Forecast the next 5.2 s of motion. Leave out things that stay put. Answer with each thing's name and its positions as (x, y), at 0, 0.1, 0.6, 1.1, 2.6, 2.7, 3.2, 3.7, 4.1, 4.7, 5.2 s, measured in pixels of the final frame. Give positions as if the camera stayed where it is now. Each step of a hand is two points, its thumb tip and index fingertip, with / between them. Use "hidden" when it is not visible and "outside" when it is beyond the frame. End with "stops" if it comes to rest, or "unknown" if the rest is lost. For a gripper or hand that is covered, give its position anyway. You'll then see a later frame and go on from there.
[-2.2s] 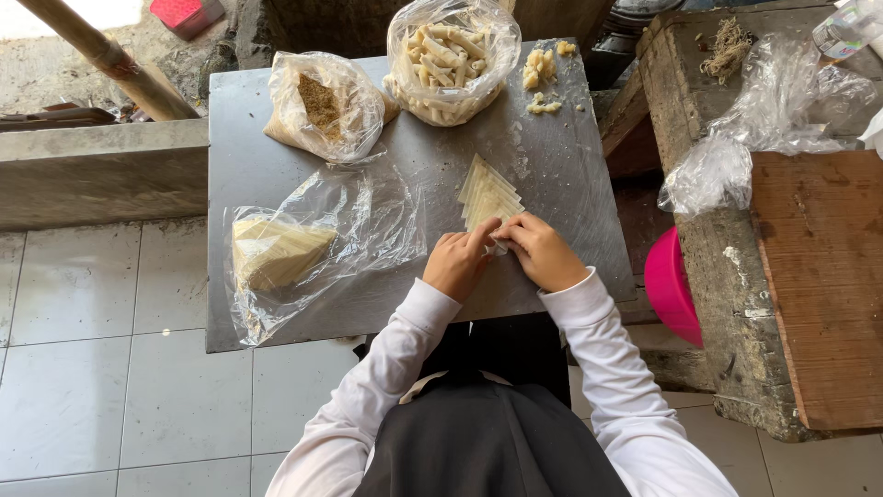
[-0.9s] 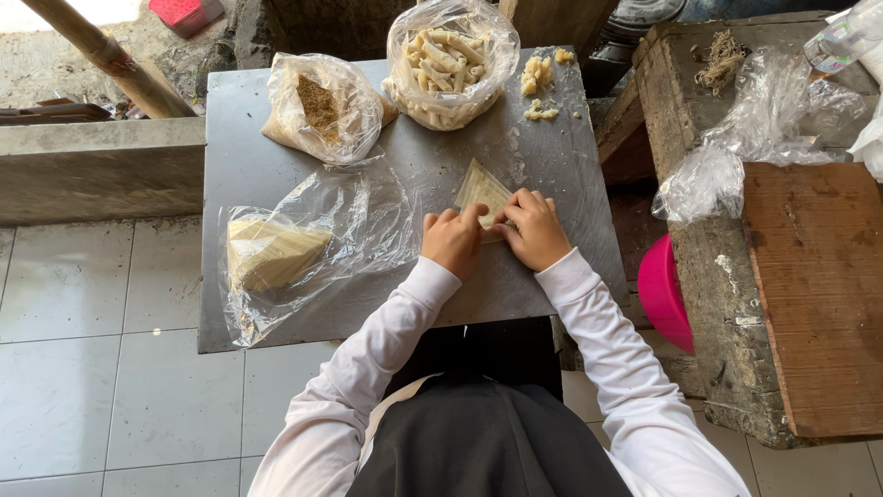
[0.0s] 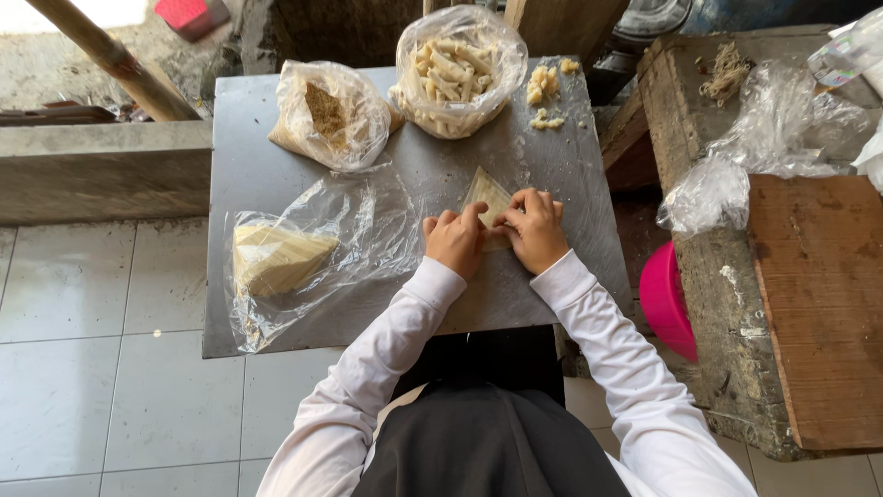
small clear plastic spoon: hidden hidden hidden hidden (428, 136) (465, 153) (506, 222) (517, 225) (511, 226) (444, 148) hidden
triangular pastry wrapper: (493, 228) (492, 226) (489, 205) (482, 48) hidden hidden hidden hidden hidden hidden hidden
left hand: (483, 233)/(484, 207) (487, 232)/(480, 204) (484, 244)/(463, 196) (487, 244)/(467, 203) (478, 248)/(468, 212) (476, 246)/(468, 210) (474, 244)/(465, 211) (469, 244)/(463, 210) (468, 244)/(462, 210) (459, 248)/(452, 213) (452, 246)/(463, 218)
right hand: (499, 230)/(499, 224) (497, 229)/(503, 222) (482, 219)/(488, 200) (464, 39)/(478, 41) (477, 124)/(465, 124) (515, 142)/(503, 142) (540, 210)/(529, 210) (552, 217)/(544, 216) (544, 221)/(538, 219) (488, 140)/(475, 138) (420, 139)/(420, 105)

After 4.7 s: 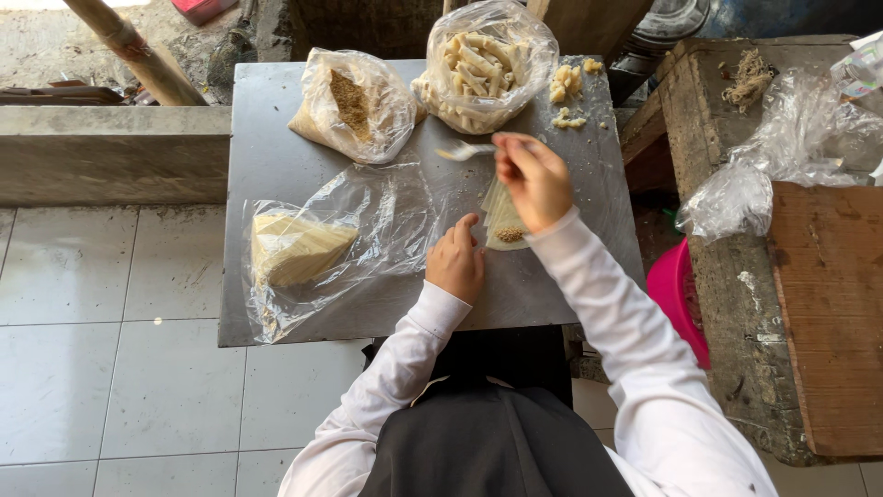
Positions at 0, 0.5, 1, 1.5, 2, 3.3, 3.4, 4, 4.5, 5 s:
triangular pastry wrapper: (506, 225) (506, 225) (506, 225) (515, 229) (511, 234) (510, 225) (513, 230) (515, 225) (509, 217) (506, 194)
left hand: (478, 252)/(474, 217) (472, 250)/(485, 223) (487, 247)/(498, 222) (493, 252)/(505, 223) (498, 243)/(495, 213) (507, 227)/(513, 207) (517, 239)/(515, 215) (511, 227)/(514, 209) (507, 218)/(505, 199) (501, 249)/(477, 198)
right hand: (515, 145)/(502, 142) (448, 141)/(450, 107) (542, 246)/(549, 242) (534, 239)/(540, 230) (523, 245)/(528, 230) (519, 228)/(522, 220) (522, 236)/(526, 227) (523, 231)/(525, 221) (517, 219)/(521, 215) (498, 185)/(509, 181)

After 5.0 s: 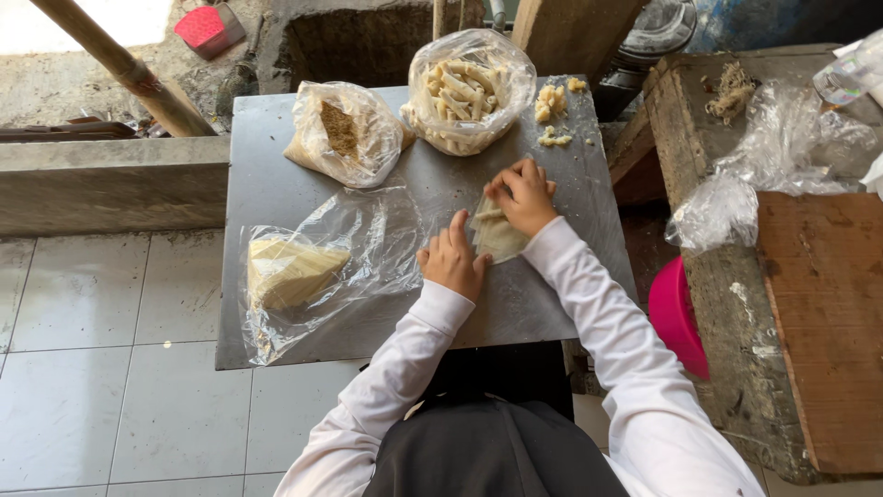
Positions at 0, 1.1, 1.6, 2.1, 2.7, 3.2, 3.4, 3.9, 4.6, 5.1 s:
small clear plastic spoon: hidden (347, 142) (341, 137) (348, 143) (379, 144) (499, 263) (498, 278) (502, 279) (427, 169) hidden
left hand: (489, 260)/(461, 211) (471, 280)/(452, 243) (464, 287)/(450, 249) (464, 287)/(449, 250) (462, 289)/(446, 250) (461, 289)/(445, 250) (462, 288)/(447, 250) (462, 286)/(447, 248) (458, 286)/(449, 251) (472, 287)/(455, 247)
right hand: (484, 198)/(495, 194) (352, 142)/(350, 135) (344, 135)/(348, 131) (362, 152)/(355, 148) (417, 147)/(411, 141) (537, 263)/(530, 255) (532, 277)/(526, 268) (538, 278)/(529, 267) (465, 168)/(459, 164) (482, 206)/(489, 194)

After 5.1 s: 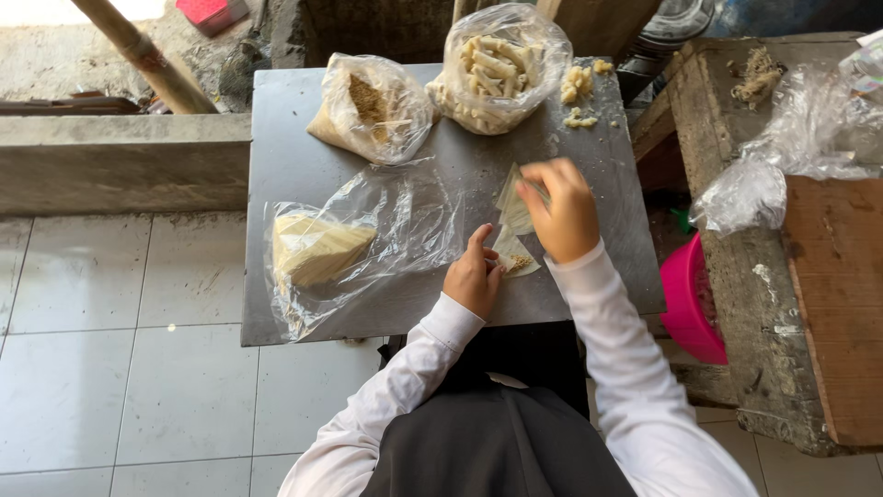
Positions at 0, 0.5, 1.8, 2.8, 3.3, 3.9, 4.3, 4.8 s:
triangular pastry wrapper: (515, 257) (516, 259) (509, 255) (508, 251) (507, 251) (503, 248) (523, 139) hidden
left hand: (499, 268)/(486, 227) (505, 271)/(497, 227) (508, 263)/(509, 242) (504, 253)/(504, 238) (499, 251)/(505, 236) (485, 220)/(481, 182) (496, 224)/(493, 195) (509, 226)/(505, 196)
right hand: (519, 185)/(527, 173) (536, 272)/(542, 268) (512, 262)/(515, 257) (514, 258)/(518, 251) (513, 256)/(516, 250) (498, 236)/(512, 227) (536, 130)/(538, 141) (522, 229)/(532, 202)

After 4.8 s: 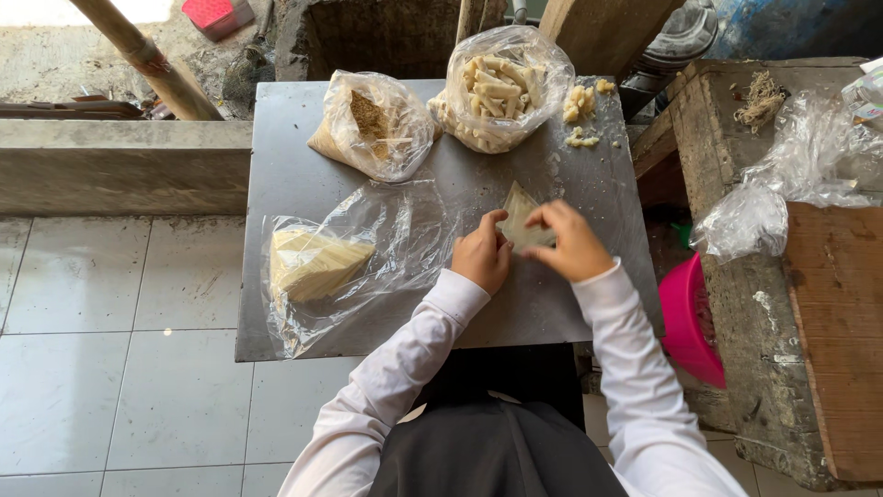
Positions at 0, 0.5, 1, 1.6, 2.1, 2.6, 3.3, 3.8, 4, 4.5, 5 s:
small clear plastic spoon: hidden hidden (381, 130) (398, 138) (443, 160) (508, 275) hidden hidden hidden hidden hidden
triangular pastry wrapper: (523, 228) (494, 285) (494, 285) (494, 285) (494, 285) (494, 285) (494, 285) (494, 285) (494, 285) (498, 281) (494, 276)
left hand: (506, 246)/(502, 217) (506, 264)/(502, 235) (482, 308)/(480, 281) (476, 308)/(476, 283) (474, 301)/(470, 277) (472, 300)/(463, 271) (471, 303)/(466, 270) (474, 298)/(469, 272) (481, 297)/(477, 269) (495, 309)/(499, 280) (491, 292)/(488, 272)
right hand: (519, 250)/(529, 223) (496, 203)/(498, 186) (385, 119)/(383, 118) (422, 119)/(412, 127) (495, 148)/(482, 150) (545, 260)/(533, 262) (578, 225)/(564, 225) (445, 178)/(452, 147) (520, 261)/(523, 253) (509, 290)/(513, 285) (497, 290)/(499, 283)

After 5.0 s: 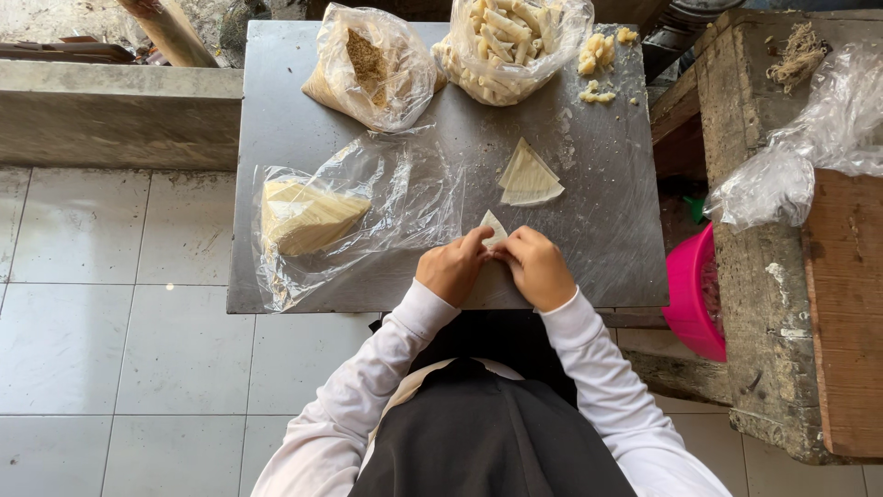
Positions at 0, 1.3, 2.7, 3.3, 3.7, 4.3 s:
triangular pastry wrapper: (493, 239) (491, 237) (510, 138) hidden hidden hidden
left hand: (488, 255)/(487, 234) (477, 241)/(484, 225) (484, 204)/(477, 165) (511, 200)/(512, 190) (519, 210)/(520, 196) (519, 211)/(520, 193)
right hand: (495, 254)/(498, 247) (494, 243)/(499, 236) (514, 143)/(515, 140) (421, 117)/(432, 88) (385, 65)/(387, 67) (423, 64)/(412, 76)

